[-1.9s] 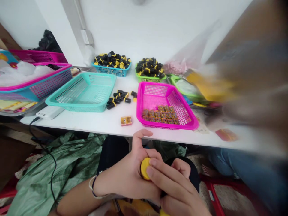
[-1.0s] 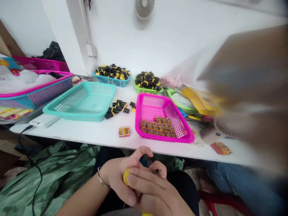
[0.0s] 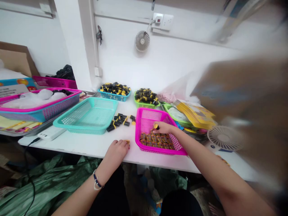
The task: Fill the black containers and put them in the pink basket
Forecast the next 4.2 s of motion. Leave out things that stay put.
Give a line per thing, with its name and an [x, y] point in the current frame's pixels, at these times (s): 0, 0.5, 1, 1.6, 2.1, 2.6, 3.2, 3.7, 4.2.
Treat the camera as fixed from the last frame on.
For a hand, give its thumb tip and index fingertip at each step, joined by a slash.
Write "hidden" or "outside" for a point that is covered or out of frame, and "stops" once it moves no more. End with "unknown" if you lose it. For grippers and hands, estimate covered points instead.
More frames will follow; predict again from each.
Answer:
black container with yellow lid: [156, 127] [177, 156] [188, 179] [184, 182] [167, 182] [156, 184] [155, 184] [152, 186] [150, 179]
yellow printed label sleeve: hidden [125, 143] [135, 163] [160, 189] [159, 186] [153, 185] [152, 185] [149, 187] [147, 181]
left hand: [125, 147]/[128, 148] [126, 146]/[127, 150] [139, 161]/[136, 159] [155, 189]/[158, 165] [155, 189]/[154, 162] unknown
right hand: [151, 128]/[150, 125] [161, 151]/[169, 153] [176, 174]/[178, 173] [197, 176]/[177, 167] [172, 177]/[161, 167] [162, 194]/[162, 169] [158, 195]/[159, 177] [163, 188]/[160, 186] [152, 191]/[152, 176]

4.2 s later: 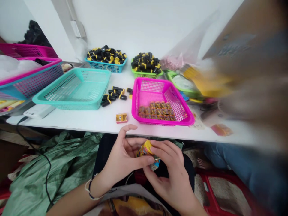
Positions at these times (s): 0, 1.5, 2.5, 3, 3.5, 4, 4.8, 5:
black container with yellow lid: [146, 151] [149, 100] hidden hidden hidden hidden hidden hidden
black container with yellow lid: hidden hidden [136, 103] [176, 141] [178, 148] [181, 154] [167, 151] [165, 150]
yellow printed label sleeve: [143, 153] [148, 101] hidden hidden hidden hidden hidden hidden
yellow printed label sleeve: hidden hidden hidden [123, 117] [124, 118] [129, 135] [152, 156] [149, 155]
left hand: [153, 161]/[136, 130] [124, 122]/[127, 117] [129, 108]/[135, 97] [120, 123]/[127, 120] [121, 120]/[126, 116] [129, 133]/[131, 132] [140, 155]/[154, 132] [136, 154]/[158, 140]
right hand: [149, 160]/[148, 149] [145, 101]/[145, 98] [132, 111]/[128, 99] [170, 147]/[171, 134] unknown

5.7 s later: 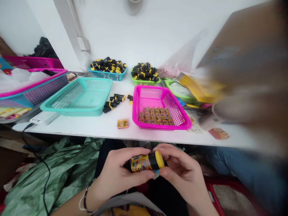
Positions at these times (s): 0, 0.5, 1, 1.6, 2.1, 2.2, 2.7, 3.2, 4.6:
pink plastic basket: [159, 108] [159, 108] [159, 108] [159, 108] [159, 108] [159, 108] [159, 108] [159, 108] [166, 102]
black container with yellow lid: [147, 162] [142, 153] [148, 153] [146, 167] [146, 169] [146, 171] [151, 118] [142, 107] hidden
yellow printed label sleeve: [141, 163] [138, 155] [144, 157] [141, 171] [146, 142] [147, 137] [150, 119] hidden hidden
bunch of black containers with yellow lids: [115, 101] [115, 101] [115, 101] [115, 101] [115, 101] [115, 101] [115, 101] [115, 101] [124, 101]
left hand: [151, 174]/[152, 154] [151, 162]/[148, 142] [157, 164]/[148, 133] [162, 185]/[154, 139] [161, 184]/[146, 137] [161, 187]/[147, 138] [134, 143]/[128, 122] [114, 118]/[120, 115] [124, 96]/[121, 93]
right hand: [159, 170]/[161, 151] [154, 169]/[151, 152] [150, 162]/[150, 151] [147, 178]/[146, 166] [154, 181]/[141, 176] [155, 182]/[140, 173] [151, 125]/[151, 110] [140, 108]/[139, 106] [189, 124]/[176, 123]

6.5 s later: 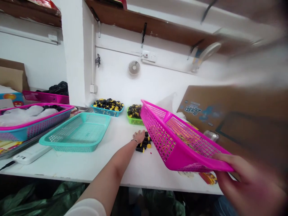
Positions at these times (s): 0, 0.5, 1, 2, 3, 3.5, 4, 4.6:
pink plastic basket: [180, 139] [175, 136] [132, 138] stops
black container with yellow lid: hidden hidden hidden [154, 155] [181, 205] [168, 189] [158, 194] [159, 201]
yellow printed label sleeve: hidden hidden hidden [116, 161] [126, 186] [143, 199] [147, 199] [149, 211]
bunch of black containers with yellow lids: [144, 142] [150, 144] [157, 146] stops
right hand: [219, 164]/[211, 156] [210, 157]/[200, 150] [134, 145]/[133, 143] [154, 154]/[156, 150] [174, 196]/[182, 187] [176, 183]/[172, 173] [167, 194]/[158, 182] [164, 206]/[161, 195]

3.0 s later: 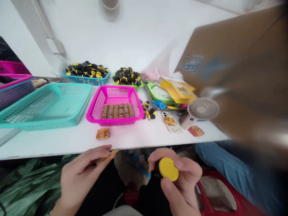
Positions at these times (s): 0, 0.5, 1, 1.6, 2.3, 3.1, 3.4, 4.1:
black container with yellow lid: [167, 170] [155, 153] [141, 163] [143, 168] [134, 164] [127, 169] [132, 168] [124, 166]
yellow printed label sleeve: [109, 155] [130, 162] [133, 163] [132, 176] [119, 167] [124, 170] [127, 171] [122, 169]
left hand: [108, 156]/[107, 152] [127, 163]/[119, 145] [130, 168]/[135, 157] [130, 175]/[111, 143] [133, 175]/[107, 139] [133, 177]/[134, 159] [133, 176]/[137, 158] [134, 170]/[129, 142]
right hand: [160, 161]/[171, 152] [164, 147]/[161, 137] [152, 162]/[142, 151] [148, 172]/[144, 163] [137, 170]/[132, 166] [144, 167]/[144, 155] [147, 168]/[144, 155] [129, 175]/[122, 161]

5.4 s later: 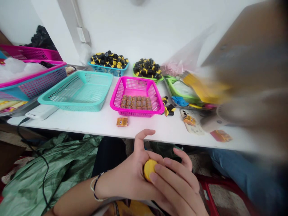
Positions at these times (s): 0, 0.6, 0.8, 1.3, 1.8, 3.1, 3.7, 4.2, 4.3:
black container with yellow lid: [150, 170] [141, 155] [134, 149] [147, 85] hidden [149, 96] stops
black container with yellow lid: hidden hidden hidden hidden hidden [188, 135] [192, 164] [169, 163] [168, 162]
yellow printed label sleeve: hidden hidden hidden [146, 86] hidden [149, 97] stops
yellow printed label sleeve: hidden hidden hidden [121, 118] [121, 119] [132, 138] [163, 166] [157, 166] [156, 165]
left hand: [169, 202]/[158, 138] [157, 170]/[145, 129] [151, 163]/[141, 124] [121, 129]/[127, 125] [118, 128]/[125, 126] [132, 136]/[134, 130] [159, 166]/[154, 141] [152, 167]/[146, 136] [152, 166]/[142, 135]

